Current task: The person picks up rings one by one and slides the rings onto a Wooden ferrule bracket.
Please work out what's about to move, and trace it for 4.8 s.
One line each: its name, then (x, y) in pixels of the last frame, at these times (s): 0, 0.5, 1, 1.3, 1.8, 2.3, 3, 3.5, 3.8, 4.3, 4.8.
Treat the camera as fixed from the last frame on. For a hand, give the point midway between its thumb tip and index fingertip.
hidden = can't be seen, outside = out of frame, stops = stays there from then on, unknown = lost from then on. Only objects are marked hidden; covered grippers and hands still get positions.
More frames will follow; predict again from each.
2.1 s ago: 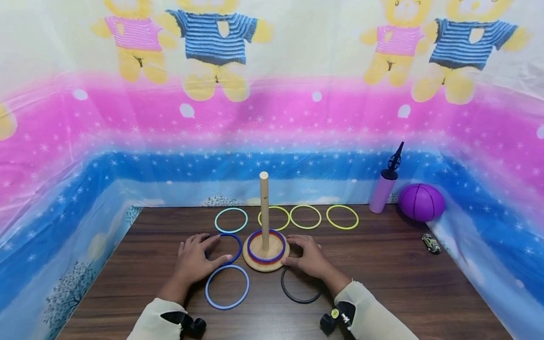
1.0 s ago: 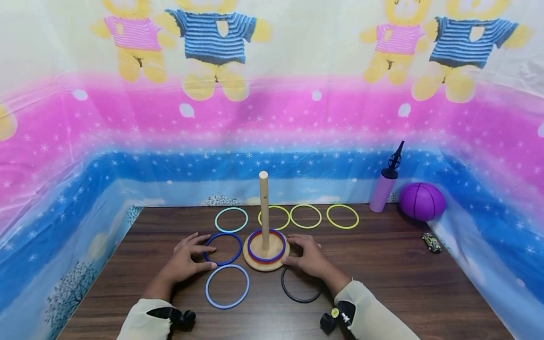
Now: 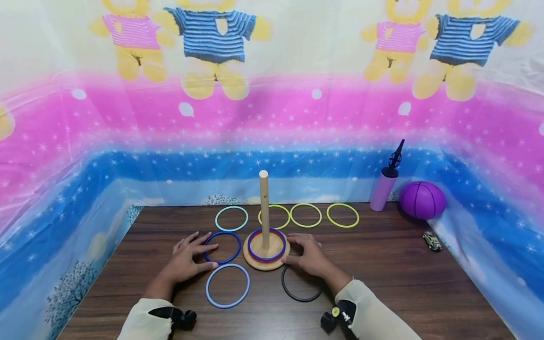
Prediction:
dark blue ring: (223, 247) (221, 247) (217, 235) (216, 228) (218, 216) (218, 206) (211, 178) (229, 170) (240, 172) (253, 181) (257, 196)
left hand: (216, 250) (209, 255) (208, 245) (209, 238) (211, 229) (211, 218) (210, 195) (224, 188) (233, 190) (243, 197) (246, 210)

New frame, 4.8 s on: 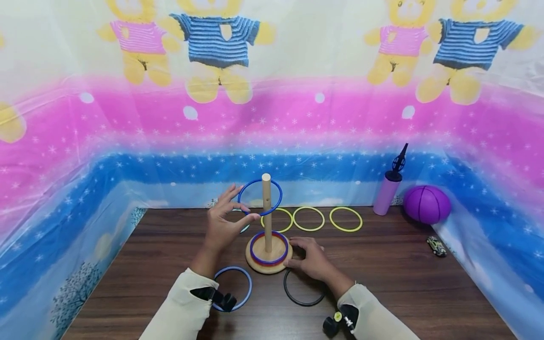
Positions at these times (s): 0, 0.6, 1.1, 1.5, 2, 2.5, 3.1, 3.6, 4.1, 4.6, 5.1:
dark blue ring: (260, 198) (261, 216) (264, 227) (268, 237) (269, 241) stops
left hand: (249, 213) (249, 228) (251, 239) (256, 248) (256, 251) (257, 252) (257, 254) (258, 253) (259, 249) (256, 244) (241, 251)

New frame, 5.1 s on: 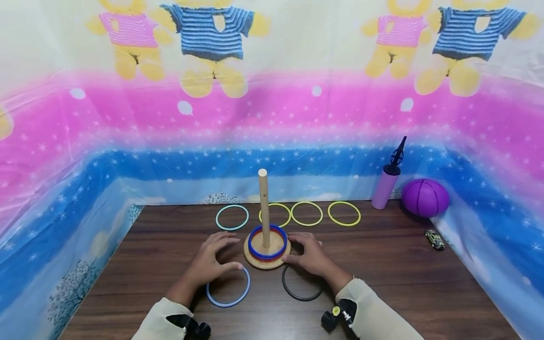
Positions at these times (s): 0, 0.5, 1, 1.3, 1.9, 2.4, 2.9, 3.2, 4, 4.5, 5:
light periwinkle blue ring: (229, 284) (229, 284) (229, 284) (229, 284) (229, 281) (227, 277) (225, 269) (220, 259) (212, 228) (210, 205) (217, 187)
left hand: (238, 248) (230, 259) (225, 266) (225, 274) (224, 274) (223, 271) (221, 264) (217, 254) (209, 225) (208, 204) (214, 187)

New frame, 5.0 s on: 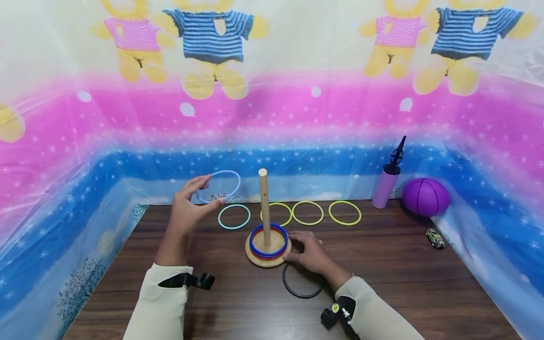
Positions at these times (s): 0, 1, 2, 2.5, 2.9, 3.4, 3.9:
light periwinkle blue ring: (218, 187) (238, 165) (262, 201) (267, 220) (268, 230) (269, 236) (269, 236)
left hand: (215, 186) (235, 169) (257, 200) (260, 217) (262, 226) (263, 231) (263, 232)

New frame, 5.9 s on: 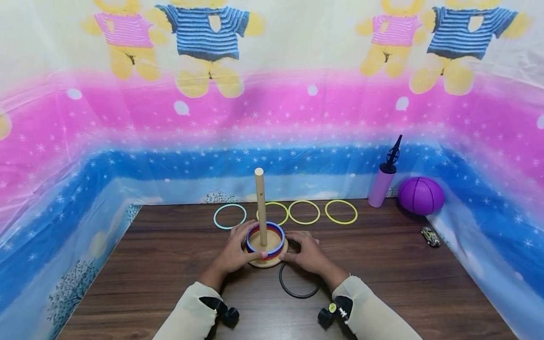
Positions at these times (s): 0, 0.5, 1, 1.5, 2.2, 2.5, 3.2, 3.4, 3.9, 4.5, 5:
pale turquoise ring: (230, 216) (230, 216) (230, 216) (230, 216) (230, 216) (230, 216) (230, 217) (230, 218) (228, 215) (225, 212) (226, 205)
left hand: (259, 234) (246, 224) (232, 218) (229, 217) (230, 215) (231, 215) (229, 214) (229, 214) (226, 213) (223, 211) (223, 206)

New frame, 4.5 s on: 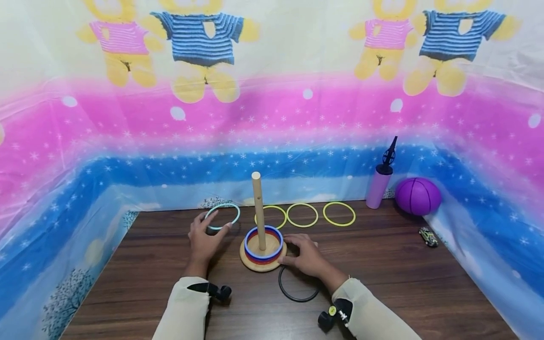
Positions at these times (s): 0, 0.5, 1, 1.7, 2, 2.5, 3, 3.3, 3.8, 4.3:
pale turquoise ring: (223, 216) (223, 209) (225, 200) (225, 178) (228, 175) (236, 172) (244, 179) (247, 186) (252, 201) (254, 209)
left hand: (221, 216) (221, 211) (222, 201) (223, 181) (226, 176) (233, 175) (239, 184) (243, 190) (245, 204) (247, 211)

